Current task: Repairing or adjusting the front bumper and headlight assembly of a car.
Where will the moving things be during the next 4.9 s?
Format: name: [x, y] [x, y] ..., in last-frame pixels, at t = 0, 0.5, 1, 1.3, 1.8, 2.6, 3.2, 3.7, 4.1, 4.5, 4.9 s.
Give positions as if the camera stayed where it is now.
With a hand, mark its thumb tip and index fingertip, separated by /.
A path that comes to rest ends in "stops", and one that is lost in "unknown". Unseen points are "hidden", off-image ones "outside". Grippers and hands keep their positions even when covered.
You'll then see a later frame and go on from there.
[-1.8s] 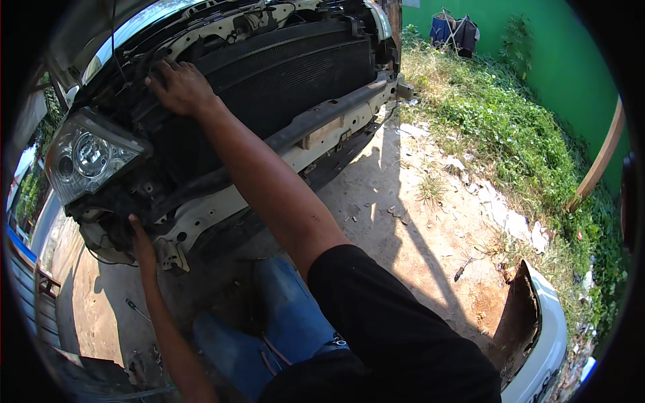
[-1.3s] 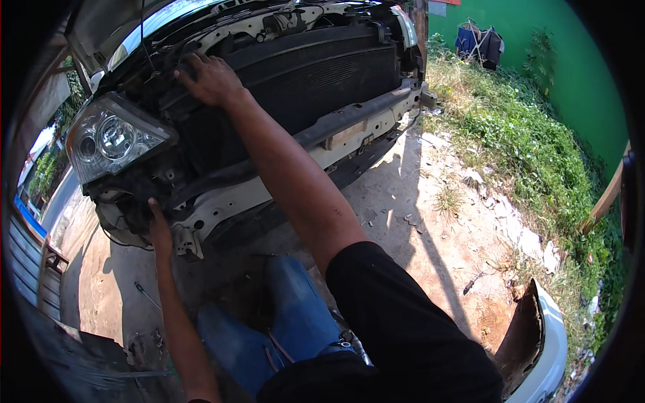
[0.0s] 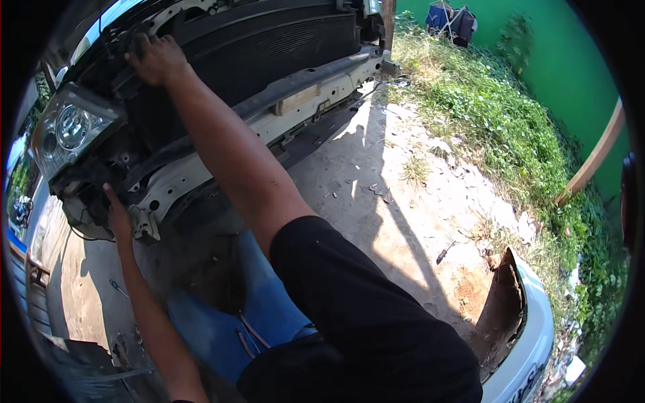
left hand: [111, 184]/[114, 188] [104, 193]/[100, 185] [104, 188]/[108, 192] [111, 185]/[121, 198] [124, 202]/[125, 191] [161, 280]/[184, 268] [157, 280]/[178, 268] [160, 279]/[181, 267] [158, 278]/[179, 266] [155, 270]/[176, 259] [142, 248]/[155, 240]
right hand: [126, 60]/[144, 36] [122, 66]/[139, 38] [124, 66]/[140, 36] [133, 57]/[146, 34] [146, 53]/[162, 24] [156, 49]/[164, 16] [157, 48]/[165, 16] [159, 48]/[167, 14] [157, 50]/[166, 15] [159, 50]/[165, 18] [187, 46]/[161, 47]

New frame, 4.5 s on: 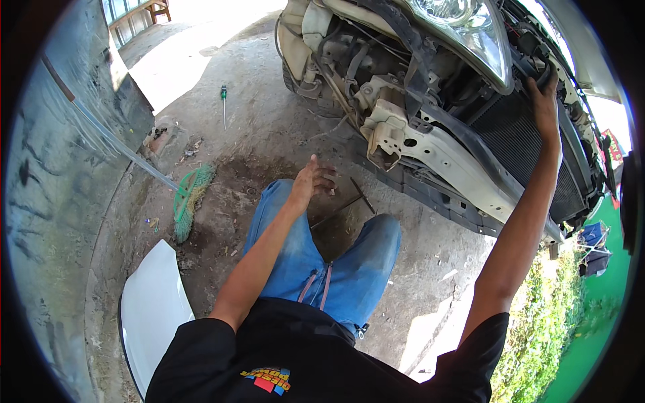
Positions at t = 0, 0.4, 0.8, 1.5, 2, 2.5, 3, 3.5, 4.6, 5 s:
left hand: [313, 155]/[333, 169] [341, 137]/[351, 143] [423, 103]/[394, 75] [434, 138]/[424, 107] [439, 144]/[433, 111] [444, 151]/[440, 114] [433, 151]/[426, 115] [432, 169]/[430, 132] [447, 190]/[456, 165] [427, 170]/[424, 143]
right hand: [530, 74]/[549, 62] [534, 94]/[530, 71] [543, 90]/[557, 76] [565, 114]/[576, 100] [546, 44]/[563, 28] outside outside outside outside outside

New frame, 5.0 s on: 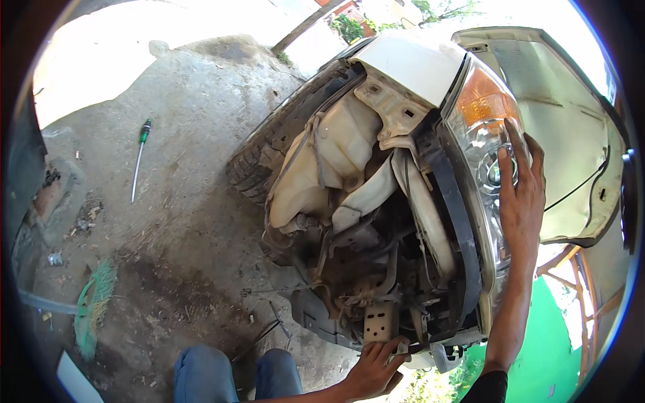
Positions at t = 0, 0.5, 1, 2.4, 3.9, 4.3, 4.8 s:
clear headlight assembly with amber indicator: [491, 171] [491, 171] [491, 171] [515, 191] [500, 210] [508, 214] [522, 203]
left hand: [398, 372]/[405, 355] [379, 367]/[386, 354] [391, 363]/[384, 336] [470, 127]/[434, 151] [474, 132]/[422, 165] [453, 122]/[413, 158] [459, 119]/[442, 151]
right hand: [506, 150]/[512, 126] [527, 208]/[536, 179] [504, 184]/[514, 145] [538, 205]/[529, 226] [524, 282]/[517, 288] [492, 303]/[484, 310] [497, 300]/[489, 308]

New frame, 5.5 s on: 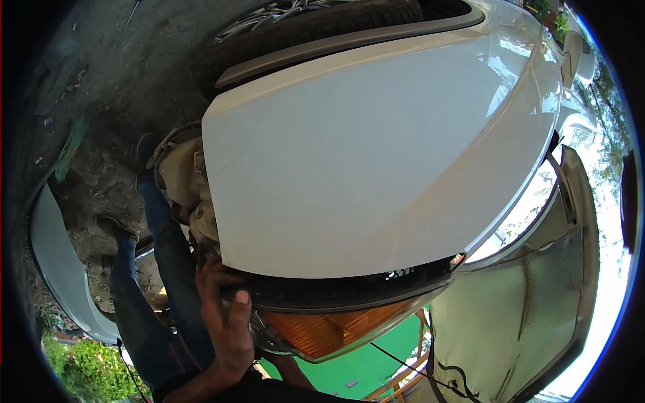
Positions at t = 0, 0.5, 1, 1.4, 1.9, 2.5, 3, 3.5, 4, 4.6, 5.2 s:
clear headlight assembly with amber indicator: [322, 324] [296, 322] [255, 267] [250, 263] [257, 274] [253, 269] [250, 271] [247, 265] [268, 268] [333, 301] [337, 320]
left hand: [240, 292]/[239, 281] [221, 284]/[224, 263] [188, 251]/[202, 244] [181, 256]/[201, 251] [189, 261]/[204, 253] [184, 263]/[199, 254] [190, 268]/[197, 245] [222, 296]/[192, 236] [214, 279]/[205, 257] [251, 281]/[236, 259] [258, 283]/[235, 261]
right hand: [274, 322]/[279, 315] [260, 331]/[263, 323] [262, 323]/[251, 310] [258, 322]/[248, 308] [258, 325]/[246, 311] [230, 322]/[239, 311] [231, 320]/[236, 310] [240, 318]/[239, 305] [229, 325]/[243, 308] [242, 331]/[255, 314] [243, 325]/[254, 317]

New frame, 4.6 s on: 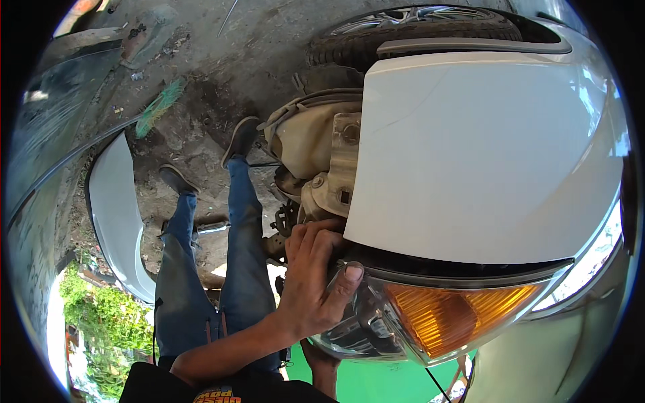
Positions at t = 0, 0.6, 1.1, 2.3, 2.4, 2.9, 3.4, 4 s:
clear headlight assembly with amber indicator: [413, 317] [412, 337] [406, 339] [403, 267] stops
left hand: [364, 268]/[346, 243] [375, 270]/[341, 247] [360, 272]/[337, 239] [158, 238]/[174, 221] [151, 243]/[162, 234] [163, 261]/[165, 256] [267, 260]/[281, 251] [265, 239]/[274, 233]
right hand: [298, 329]/[316, 316] [303, 323]/[314, 318] [337, 319]/[322, 309] [334, 369]/[362, 363] [333, 337]/[374, 349] [331, 325]/[374, 340] [319, 324]/[360, 344] [314, 321]/[351, 342]

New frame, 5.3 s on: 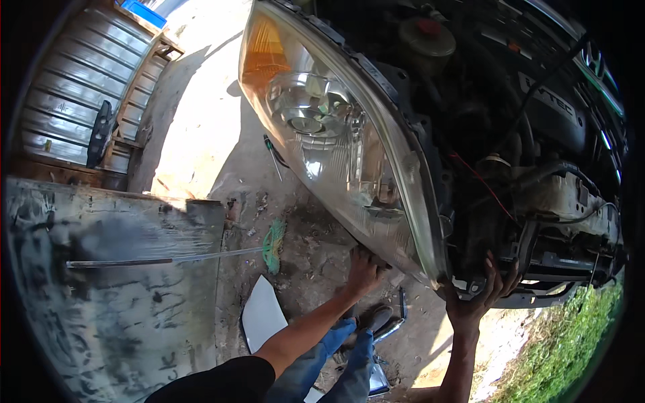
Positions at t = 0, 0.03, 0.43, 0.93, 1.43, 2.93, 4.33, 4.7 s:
clear headlight assembly with amber indicator: [338, 146] [338, 146] [338, 146] [340, 126] [350, 147] [375, 218] [433, 251] [433, 251]
left hand: [381, 267]/[380, 252] [383, 267]/[381, 252] [245, 192]/[243, 171] [268, 82]/[254, 74] [283, 93]/[251, 73] [327, 208]/[308, 163] [391, 255]/[388, 241] [394, 255]/[387, 243]
right hand: [438, 278]/[487, 260] [439, 277]/[489, 259] [442, 273]/[491, 254] [438, 271]/[491, 261] [433, 264]/[485, 255] [452, 257]/[511, 252] [460, 252]/[513, 259] [457, 256]/[510, 258]

